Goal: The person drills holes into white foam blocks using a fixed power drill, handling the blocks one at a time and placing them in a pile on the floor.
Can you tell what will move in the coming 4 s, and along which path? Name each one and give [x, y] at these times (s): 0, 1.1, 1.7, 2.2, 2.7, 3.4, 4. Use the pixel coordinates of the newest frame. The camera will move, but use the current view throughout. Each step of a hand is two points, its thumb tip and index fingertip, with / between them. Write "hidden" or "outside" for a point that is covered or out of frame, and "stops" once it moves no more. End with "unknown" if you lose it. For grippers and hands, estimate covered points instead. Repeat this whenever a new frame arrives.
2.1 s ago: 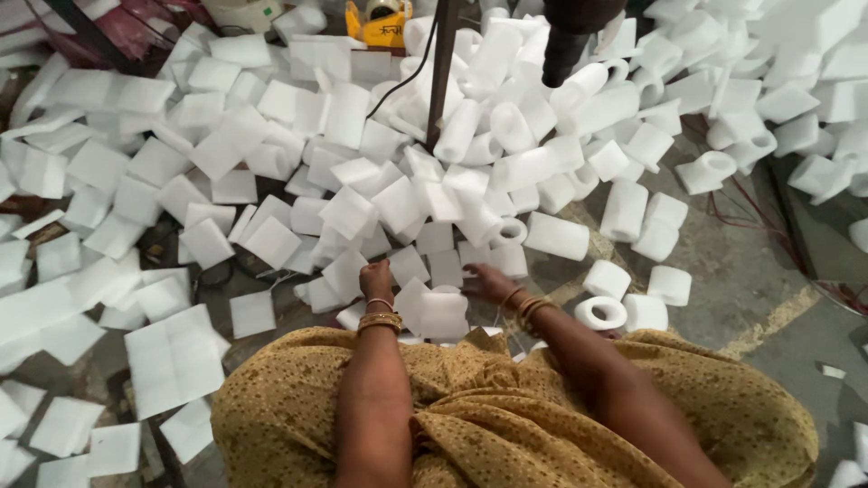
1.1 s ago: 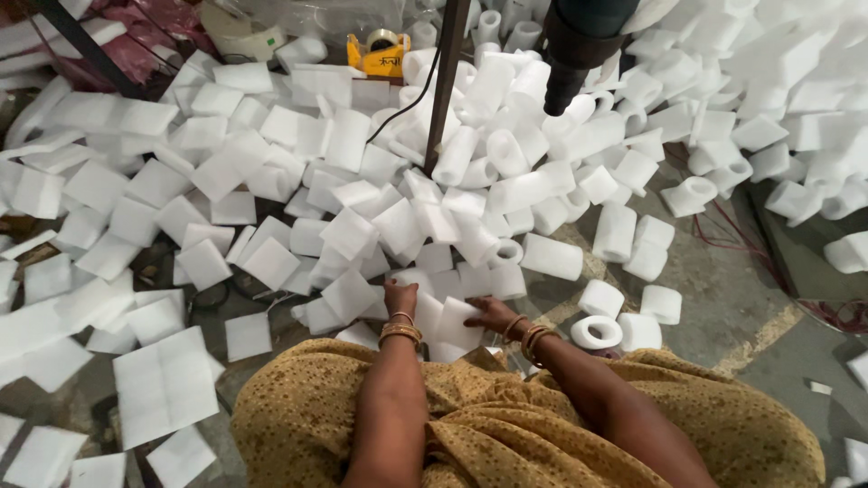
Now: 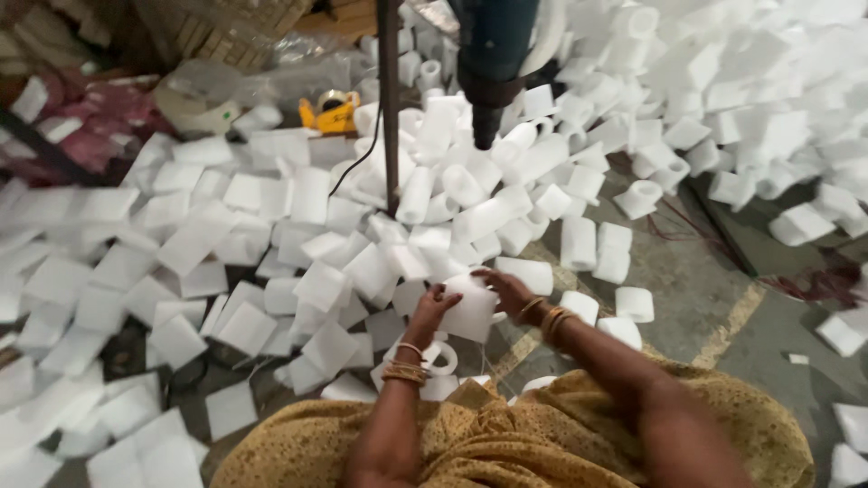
white foam tube: hidden [610, 236] [556, 253] [532, 262] [536, 251] [489, 244] [484, 174]
white foam square: [468, 308] [524, 284] [526, 283] [505, 274] [494, 272] [466, 266] [460, 199]
left hand: [461, 293]/[452, 285] [500, 275]/[514, 270] [503, 258]/[519, 243] [492, 252]/[505, 239] [473, 245]/[490, 228] [432, 245]/[466, 237] [405, 183]/[462, 165]
right hand: [484, 272]/[470, 273] [595, 264]/[633, 195] [548, 282]/[576, 212] [507, 305]/[559, 226] [528, 267]/[562, 214] [482, 263]/[503, 209] [477, 190]/[496, 132]

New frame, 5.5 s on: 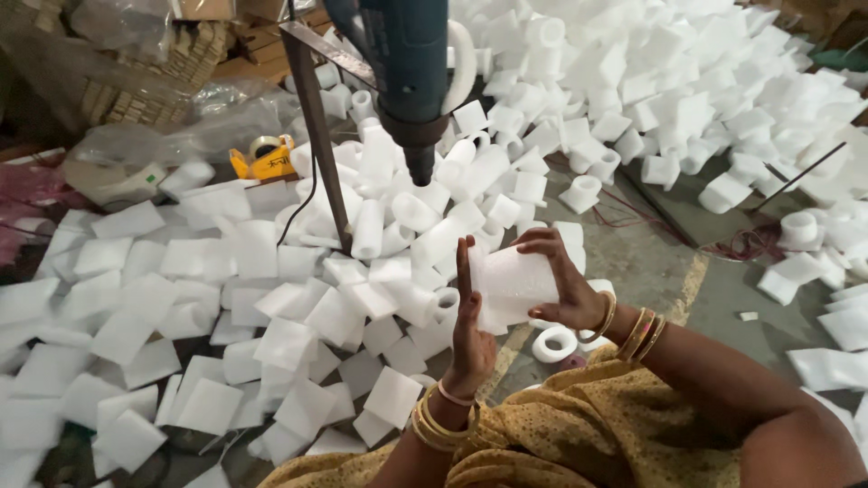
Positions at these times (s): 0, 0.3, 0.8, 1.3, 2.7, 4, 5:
white foam tube: [518, 283] [531, 294] [526, 299] [519, 299] [514, 307] [498, 285] [482, 308]
white foam square: [479, 287] [491, 294] [489, 298] [486, 305] [481, 311] [467, 293] [445, 291]
left hand: [455, 289]/[470, 248] [474, 300]/[484, 252] [481, 307]/[483, 252] [470, 294]/[471, 242] [466, 300]/[462, 245] [456, 284]/[450, 245] [425, 274]/[468, 244]
right hand: [528, 314]/[521, 247] [541, 312]/[538, 262] [538, 300]/[533, 264] [531, 300]/[524, 259] [533, 281]/[509, 266] [503, 319]/[498, 234] [501, 360]/[494, 274]

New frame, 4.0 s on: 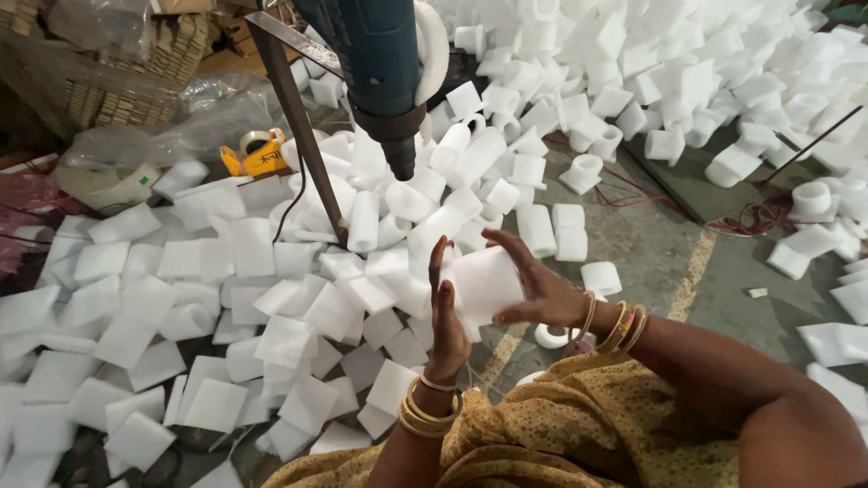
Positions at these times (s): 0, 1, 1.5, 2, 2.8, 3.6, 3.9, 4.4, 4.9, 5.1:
white foam tube: [488, 282] [471, 307] [528, 329] [697, 61] hidden hidden hidden hidden hidden hidden
white foam square: [456, 291] [433, 291] [545, 355] hidden hidden hidden hidden hidden hidden hidden
white foam tube: [552, 333] [552, 333] [552, 333] [552, 333] [508, 452] [420, 367] [366, 363] [373, 347] [348, 346] [349, 335]
white foam square: [393, 386] [393, 386] [393, 386] [393, 386] [393, 388] [379, 354] [395, 322] [348, 361] [320, 379] [316, 366]
left hand: [443, 283]/[438, 241] [411, 274]/[456, 239] [366, 294]/[377, 290] [398, 351]/[377, 349] [421, 352]/[406, 343] [392, 303]/[394, 296] [408, 274]/[417, 261] [383, 262]/[400, 238] [366, 271]/[384, 245] [361, 270]/[380, 243]
right hand: [494, 317]/[487, 228] [492, 360]/[480, 273] [549, 335]/[539, 314] [649, 81]/[661, 70] [521, 362]/[544, 320] [467, 314]/[452, 276] [475, 307]/[442, 243] [435, 326]/[423, 230] [424, 315]/[434, 222] [423, 299]/[440, 218]

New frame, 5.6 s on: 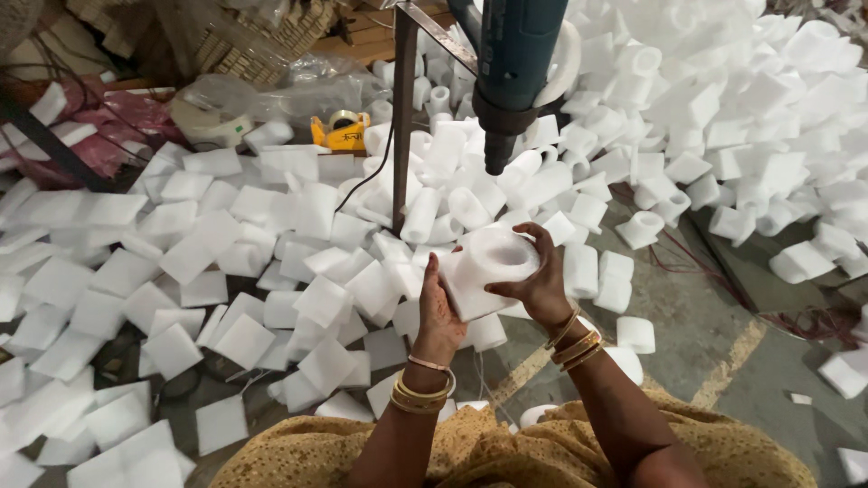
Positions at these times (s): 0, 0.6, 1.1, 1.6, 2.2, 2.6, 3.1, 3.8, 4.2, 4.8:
white foam tube: [495, 263] [488, 203] [490, 186] [492, 193] [492, 260] [537, 291] [548, 301] [541, 299] [544, 306] [539, 317]
white foam square: [462, 287] [462, 223] [464, 210] [465, 214] [463, 275] [505, 286] [521, 297] [515, 297] [518, 294] [514, 317]
left hand: [430, 255]/[458, 249] [415, 199]/[468, 191] [414, 183]/[469, 179] [417, 189]/[473, 181] [427, 242]/[464, 225] [480, 287]/[495, 243] [516, 296]/[509, 245] [500, 271]/[508, 241] [500, 274]/[510, 242] [500, 280]/[507, 241]
right hand: [485, 289]/[515, 228] [482, 222]/[509, 155] [485, 203]/[505, 140] [487, 204]/[507, 143] [507, 295]/[505, 218] [545, 331]/[549, 248] [564, 318]/[564, 258] [573, 321]/[572, 243] [566, 330]/[550, 260] [573, 280]/[549, 256]

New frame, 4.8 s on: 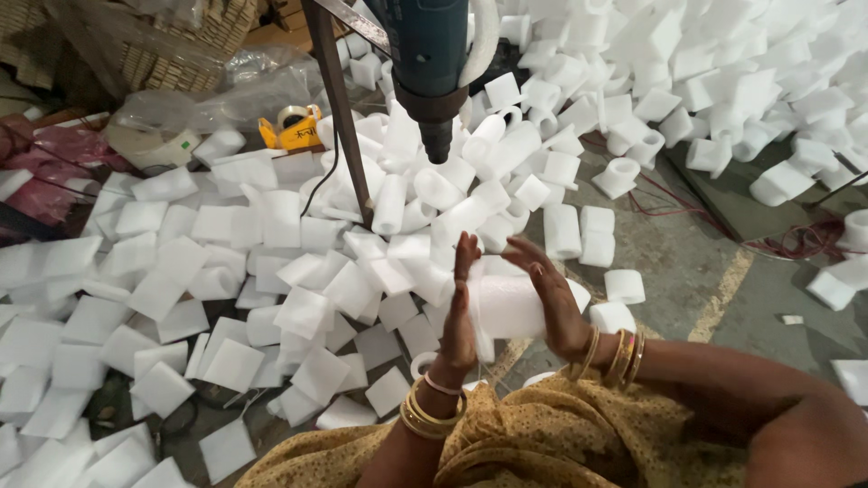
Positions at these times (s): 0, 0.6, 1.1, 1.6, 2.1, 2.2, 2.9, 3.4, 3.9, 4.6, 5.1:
white foam tube: [511, 306] [515, 305] [498, 291] [500, 274] [503, 318] [551, 349] hidden hidden hidden hidden hidden
white foam square: [479, 319] [479, 309] [466, 313] [470, 292] [472, 322] [525, 360] hidden hidden hidden hidden hidden
white foam tube: [612, 319] [612, 319] [612, 319] [612, 319] [612, 319] [612, 319] [612, 319] [612, 319] [547, 345] [462, 348] [440, 352]
white foam square: [320, 375] [320, 375] [320, 375] [320, 375] [320, 375] [320, 375] [320, 375] [320, 375] [320, 375] [301, 351] [333, 356]
left hand: [458, 283]/[464, 234] [471, 283]/[469, 237] [457, 271]/[457, 236] [454, 266]/[467, 235] [451, 284]/[457, 275] [425, 291]/[427, 289] [442, 346]/[423, 337] [349, 362]/[307, 358] [348, 365]/[297, 383] [332, 348]/[282, 362] [363, 349]/[313, 345]
right hand: [537, 268]/[511, 242] [528, 277]/[509, 233] [506, 325]/[491, 242] [516, 307]/[505, 228] [513, 305]/[505, 294] [544, 324]/[537, 313] [660, 213]/[670, 210] [589, 303]/[618, 300] [528, 338]/[545, 318] [452, 356]/[449, 331] [430, 358]/[431, 337]

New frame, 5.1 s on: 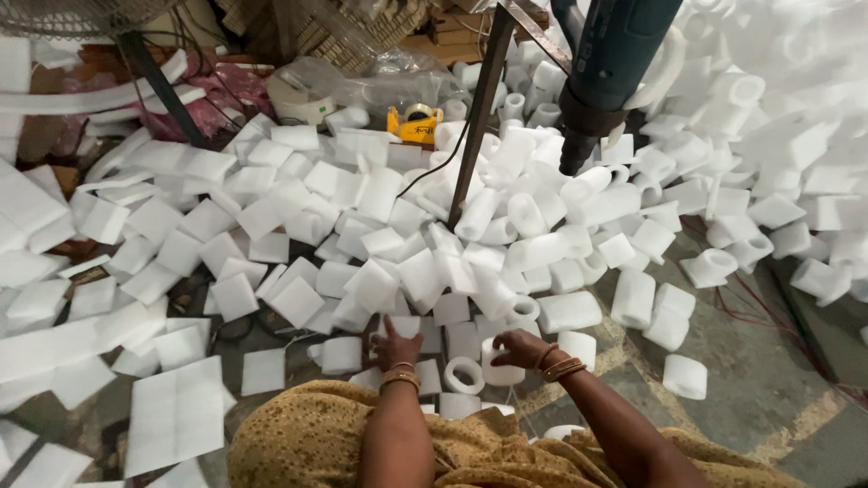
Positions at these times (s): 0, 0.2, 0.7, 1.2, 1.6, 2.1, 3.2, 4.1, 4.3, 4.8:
white foam tube: [502, 361] [501, 309] [545, 270] [558, 268] [577, 259] [568, 258] [571, 188] [562, 208] [560, 237] [592, 297]
white foam square: [399, 329] [435, 296] [500, 280] [516, 282] [529, 276] [538, 276] [548, 209] [537, 220] [538, 249] [559, 293]
left hand: [424, 335]/[382, 315] [454, 295]/[425, 280] [465, 260]/[511, 237] [486, 260]/[534, 236] [500, 254]/[552, 244] [512, 252]/[563, 252] [503, 181]/[558, 180] [505, 193]/[555, 193] [509, 218]/[553, 214] [558, 272]/[570, 238]
right hand: [487, 365]/[492, 346] [488, 325]/[498, 306] [535, 311]/[568, 220] [531, 309]/[589, 227] [556, 289]/[599, 226] [552, 286]/[592, 228] [565, 200]/[588, 149] [555, 222]/[583, 167] [556, 257]/[577, 200] [593, 332]/[616, 251]

